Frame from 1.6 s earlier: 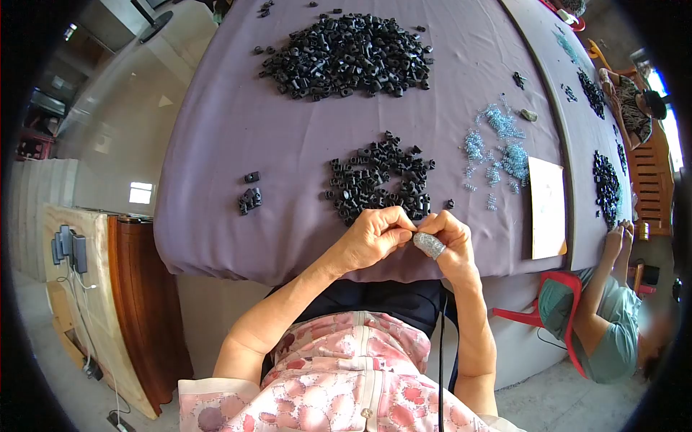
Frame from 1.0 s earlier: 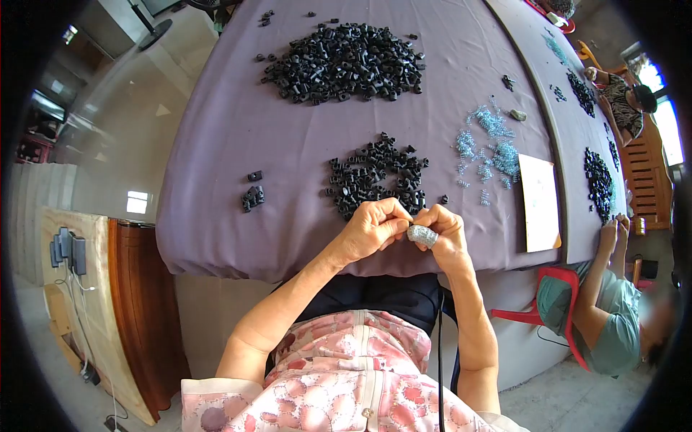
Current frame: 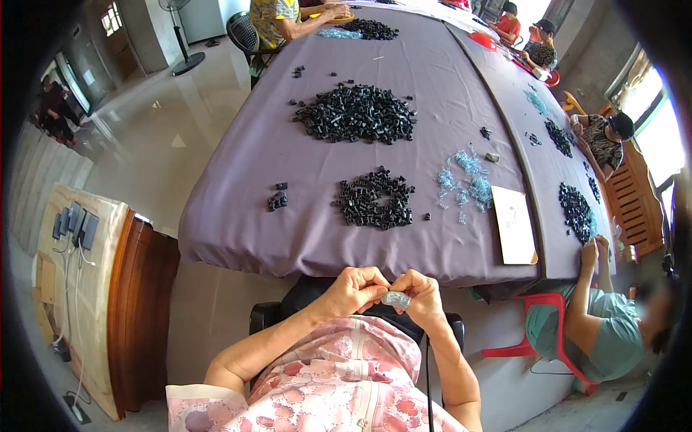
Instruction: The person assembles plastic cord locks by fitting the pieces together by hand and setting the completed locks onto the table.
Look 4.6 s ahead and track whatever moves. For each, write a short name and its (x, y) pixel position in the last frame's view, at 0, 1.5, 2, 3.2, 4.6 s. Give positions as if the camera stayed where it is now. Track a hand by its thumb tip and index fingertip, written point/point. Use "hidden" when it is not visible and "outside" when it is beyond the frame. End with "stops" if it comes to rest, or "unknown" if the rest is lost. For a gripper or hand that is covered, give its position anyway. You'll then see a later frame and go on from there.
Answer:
left hand: (386, 288)/(388, 291) (403, 280)/(405, 267) (339, 235)/(330, 227) (292, 193)/(288, 190) (428, 217)/(424, 210)
right hand: (385, 296)/(394, 294) (390, 285)/(398, 272) (411, 268)/(415, 260) (436, 257)/(437, 254) (438, 262)/(436, 252)

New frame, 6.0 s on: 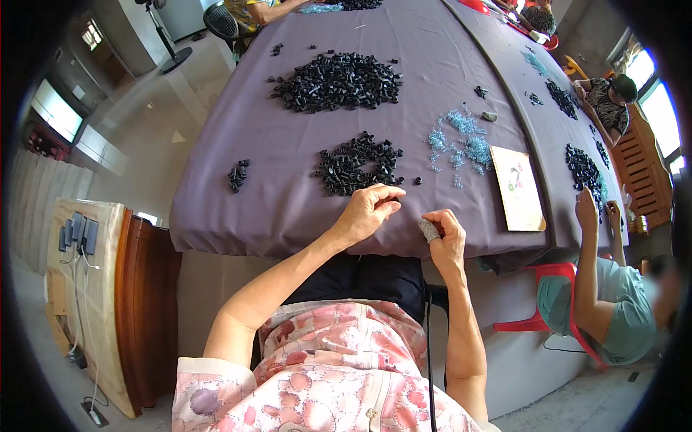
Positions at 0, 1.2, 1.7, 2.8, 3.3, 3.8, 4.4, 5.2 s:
black plastic cord lock: (396, 199) (408, 179) hidden hidden (380, 226) (377, 236) (365, 234) (364, 232)
left hand: (398, 208)/(402, 198) (408, 183)/(409, 178) (409, 178)/(405, 183) (396, 200)/(392, 209) (380, 230)/(388, 213) (378, 239)/(384, 231) (359, 224)/(365, 224) (357, 224)/(362, 222)
right hand: (428, 227)/(427, 218) (427, 196)/(415, 184) (420, 193)/(419, 179) (407, 221)/(399, 208) (410, 235)/(403, 223) (404, 251)/(390, 234) (387, 248)/(376, 233) (393, 219)/(388, 209)

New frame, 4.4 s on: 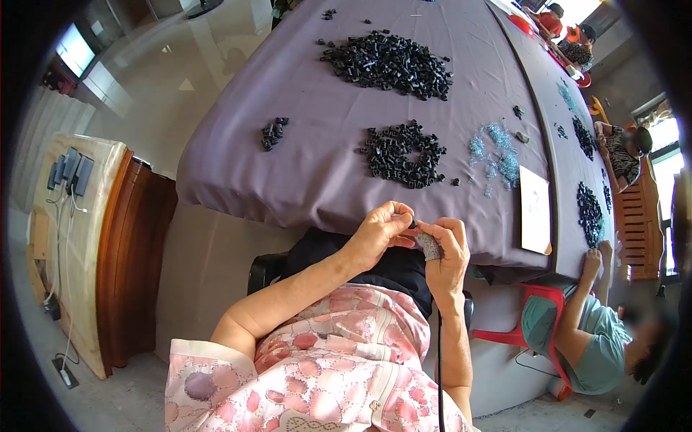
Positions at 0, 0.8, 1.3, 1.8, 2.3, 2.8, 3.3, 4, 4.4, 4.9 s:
black plastic cord lock: (412, 225) (411, 222) (412, 222) (420, 230) (420, 232) (417, 238) (416, 239) (420, 252) (422, 251) (416, 250)
left hand: (408, 213)/(411, 214) (405, 213)/(410, 212) (406, 214)/(411, 213) (414, 228)/(417, 223) (415, 229)/(416, 225) (414, 235)/(414, 233) (415, 237)/(412, 237) (418, 250)/(415, 250) stops
right hand: (431, 243)/(427, 226) (438, 215)/(435, 204) (449, 187)/(446, 172) (433, 230)/(431, 228) (428, 235)/(427, 232) (422, 240)/(425, 240) (422, 239)/(426, 241) (422, 255)/(430, 254) (425, 254)/(431, 254) (414, 250)/(424, 250)

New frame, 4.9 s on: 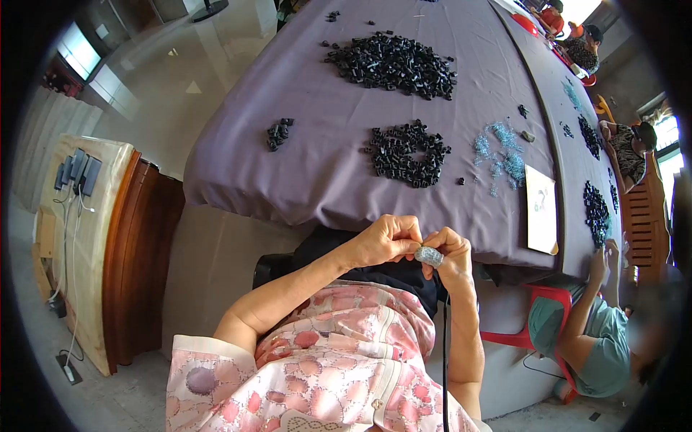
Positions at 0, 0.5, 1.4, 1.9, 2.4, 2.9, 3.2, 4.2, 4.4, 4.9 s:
black plastic cord lock: (419, 248) (422, 249) (422, 241) (422, 237) (422, 237) (431, 240) (432, 241) hidden hidden (306, 143)
left hand: (419, 246)/(415, 247) (422, 248)/(420, 249) (422, 236)/(425, 224) (419, 228)/(426, 224) (419, 233)/(424, 219) (418, 220)/(426, 226) (420, 224)/(427, 226) (365, 169)/(369, 166) (319, 150)/(321, 145) (386, 153)/(388, 151)
right hand: (418, 249)/(428, 249) (421, 254)/(431, 250) (414, 247)/(422, 230) (415, 244)/(424, 229) (410, 244)/(423, 226) (421, 242)/(436, 230) (421, 241)/(438, 233) (457, 226)/(462, 218) stops

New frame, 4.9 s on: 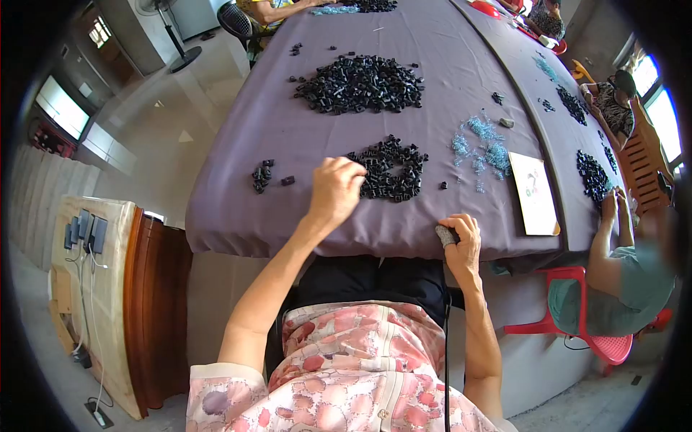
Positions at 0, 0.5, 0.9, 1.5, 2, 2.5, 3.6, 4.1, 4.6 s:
left hand: (359, 176)/(361, 173) (416, 177)/(415, 173) (418, 180)/(417, 177) (419, 185)/(417, 179) (424, 178)/(425, 174) (430, 210)/(436, 202) (426, 212)/(431, 203) (440, 210)/(438, 204) (436, 205)/(433, 204)
right hand: (447, 234)/(445, 223) (446, 234)/(445, 224) (445, 234)/(444, 224) (447, 236)/(444, 224) (448, 235)/(444, 224) (449, 235)/(444, 223) (470, 188)/(469, 183) (458, 226)/(455, 213) (454, 226)/(453, 218)

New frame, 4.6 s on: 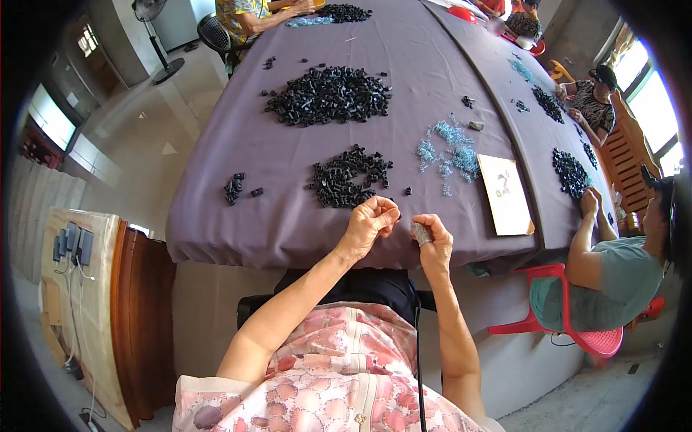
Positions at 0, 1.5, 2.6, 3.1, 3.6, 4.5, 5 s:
black plastic cord lock: (398, 218) (390, 214) (398, 219) (404, 227) (403, 227) (402, 231) (400, 236)
left hand: (397, 211)/(394, 209) (386, 208)/(390, 210) (394, 217)/(397, 214) (400, 223)/(402, 221) (398, 223)/(400, 222) (399, 229)/(399, 228) (398, 232)/(398, 233)
right hand: (418, 230)/(415, 223) (401, 240)/(392, 215) (415, 228)/(412, 223) (411, 229)/(408, 225) (412, 229)/(409, 226) (410, 234)/(408, 232) (406, 237)/(409, 237)

